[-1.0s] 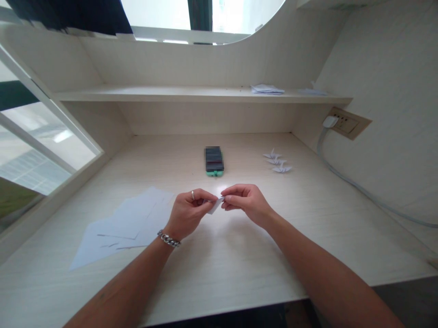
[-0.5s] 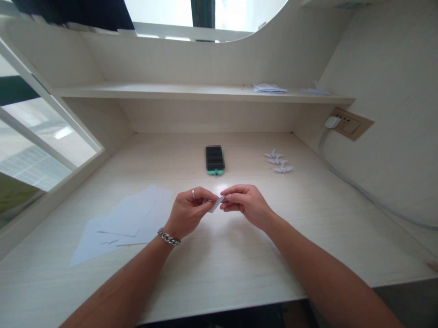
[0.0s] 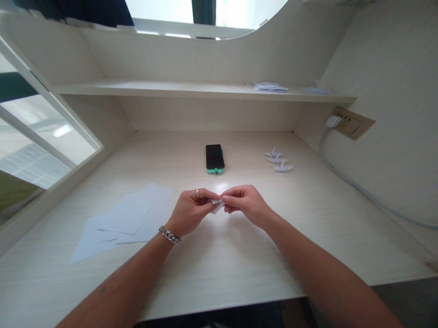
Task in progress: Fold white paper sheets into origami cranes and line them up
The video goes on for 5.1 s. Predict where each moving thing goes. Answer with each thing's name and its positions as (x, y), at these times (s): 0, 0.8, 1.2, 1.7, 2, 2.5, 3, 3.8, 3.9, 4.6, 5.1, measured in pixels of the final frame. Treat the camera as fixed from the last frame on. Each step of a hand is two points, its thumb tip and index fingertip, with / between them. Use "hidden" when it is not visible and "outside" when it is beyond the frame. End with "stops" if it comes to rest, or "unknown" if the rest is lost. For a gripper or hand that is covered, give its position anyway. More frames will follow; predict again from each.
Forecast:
partly folded white origami paper: (218, 206) (217, 201) (215, 205) (216, 202) (217, 204) (216, 200) (214, 197) (213, 199) (213, 199) (216, 204) (218, 201)
left hand: (221, 203)/(221, 201) (216, 193)/(217, 190) (220, 197)/(219, 195) (216, 196)/(215, 190) (221, 199)/(218, 193) (219, 197)/(216, 191) (217, 195)/(211, 190) (218, 198)/(215, 193) (219, 199)/(215, 193) (221, 199)/(217, 203) (219, 193)/(218, 200)

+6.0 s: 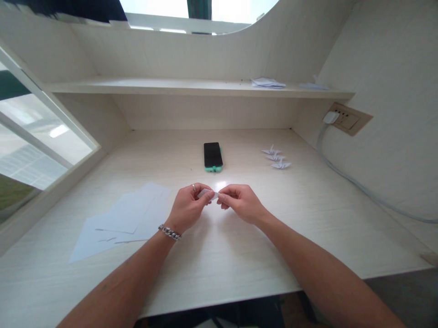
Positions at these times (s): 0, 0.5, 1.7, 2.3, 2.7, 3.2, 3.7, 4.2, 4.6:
partly folded white origami paper: (211, 194) (211, 195) (213, 194) (229, 193) (219, 210) (222, 193) (218, 202) (218, 198) (218, 196)
left hand: (216, 193)/(214, 198) (214, 193)/(212, 196) (216, 192)/(213, 195) (212, 203)/(212, 209) (219, 202)/(220, 208) (219, 195)/(218, 195) (219, 198)/(219, 203) (218, 194)/(216, 198) (219, 193)/(219, 194)
right hand: (218, 196)/(218, 203) (219, 194)/(219, 202) (219, 193)/(220, 198) (234, 184)/(236, 188) (223, 199)/(224, 205) (228, 185)/(230, 190) (226, 199)/(224, 203) (226, 193)/(226, 197) (222, 189)/(223, 194)

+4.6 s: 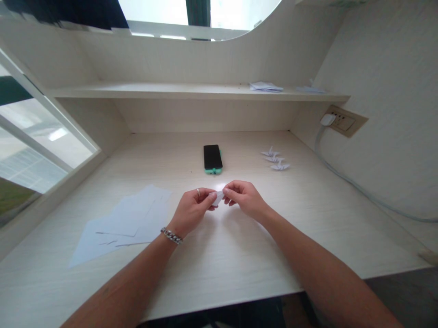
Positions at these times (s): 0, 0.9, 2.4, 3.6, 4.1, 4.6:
left hand: (219, 195)/(220, 196) (216, 191)/(215, 197) (218, 194)/(217, 189) (217, 196)/(213, 187) (219, 202)/(215, 193) (214, 200)/(218, 195)
right hand: (223, 191)/(223, 196) (216, 201)/(220, 178) (223, 189)/(219, 193) (223, 188)/(222, 187) (222, 192)/(217, 191) (220, 198)/(216, 195)

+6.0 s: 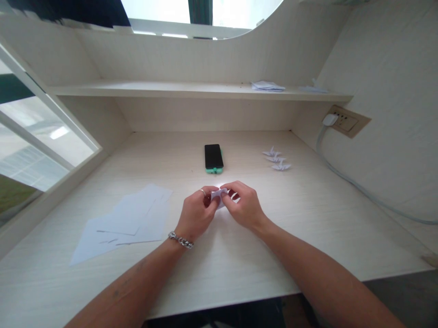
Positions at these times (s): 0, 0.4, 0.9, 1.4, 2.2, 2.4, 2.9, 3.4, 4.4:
partly folded white origami paper: (219, 197) (217, 196) (216, 196) (215, 198) (217, 198) (216, 198) (216, 202) (216, 204) (216, 207)
left hand: (219, 198)/(220, 193) (219, 196)/(219, 191) (220, 194)/(219, 186) (216, 198)/(220, 190) (221, 198)/(222, 189) (220, 198)/(222, 189) (225, 201)/(226, 202) (223, 205)/(223, 211) (225, 208)/(226, 213)
right hand: (224, 195)/(219, 191) (224, 188)/(220, 188) (222, 193)/(218, 189) (220, 198)/(218, 194) (224, 196)/(220, 192) (223, 196)/(219, 192) (220, 199)/(215, 194) (218, 201)/(215, 198) (216, 204)/(215, 204)

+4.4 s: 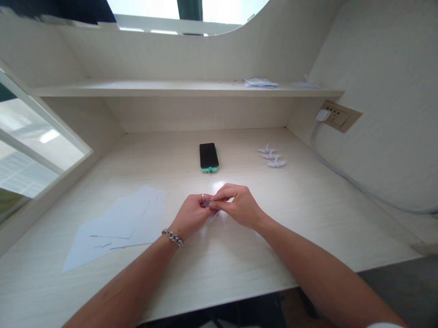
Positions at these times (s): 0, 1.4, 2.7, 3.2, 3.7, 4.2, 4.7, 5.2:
partly folded white origami paper: (210, 207) (211, 198) (218, 193) (219, 195) (217, 195) (216, 199) (214, 201) (216, 214)
left hand: (219, 207)/(221, 212) (215, 197)/(214, 191) (216, 196)/(218, 191) (218, 197)/(218, 195) (217, 197)/(218, 197) (217, 199)/(217, 198) (217, 197)/(215, 198) (220, 209)/(216, 212)
right hand: (210, 204)/(210, 203) (217, 196)/(216, 190) (218, 190)/(218, 193) (217, 195)/(219, 196) (218, 192)/(212, 190) (216, 194)/(210, 192) (215, 194)/(210, 195) (218, 198)/(217, 192)

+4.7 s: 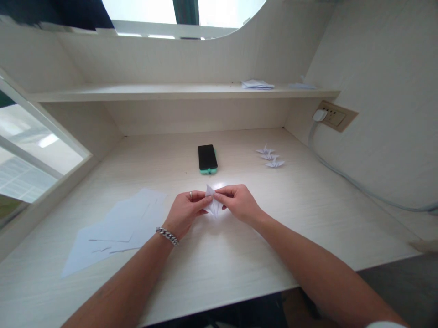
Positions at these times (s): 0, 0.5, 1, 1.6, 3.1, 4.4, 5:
partly folded white origami paper: (214, 202) (215, 215) (215, 216) (216, 215) (216, 197) (213, 192) (218, 195)
left hand: (216, 198)/(214, 199) (219, 211)/(216, 214) (220, 210)/(215, 213) (220, 208)/(217, 214) (219, 203)/(216, 193) (217, 197)/(213, 200) (213, 198)/(211, 202)
right hand: (214, 195)/(209, 197) (217, 199)/(216, 194) (214, 200)/(214, 192) (216, 194)/(216, 192) (215, 197)/(217, 197) (216, 194)/(223, 187) (216, 190)/(218, 194)

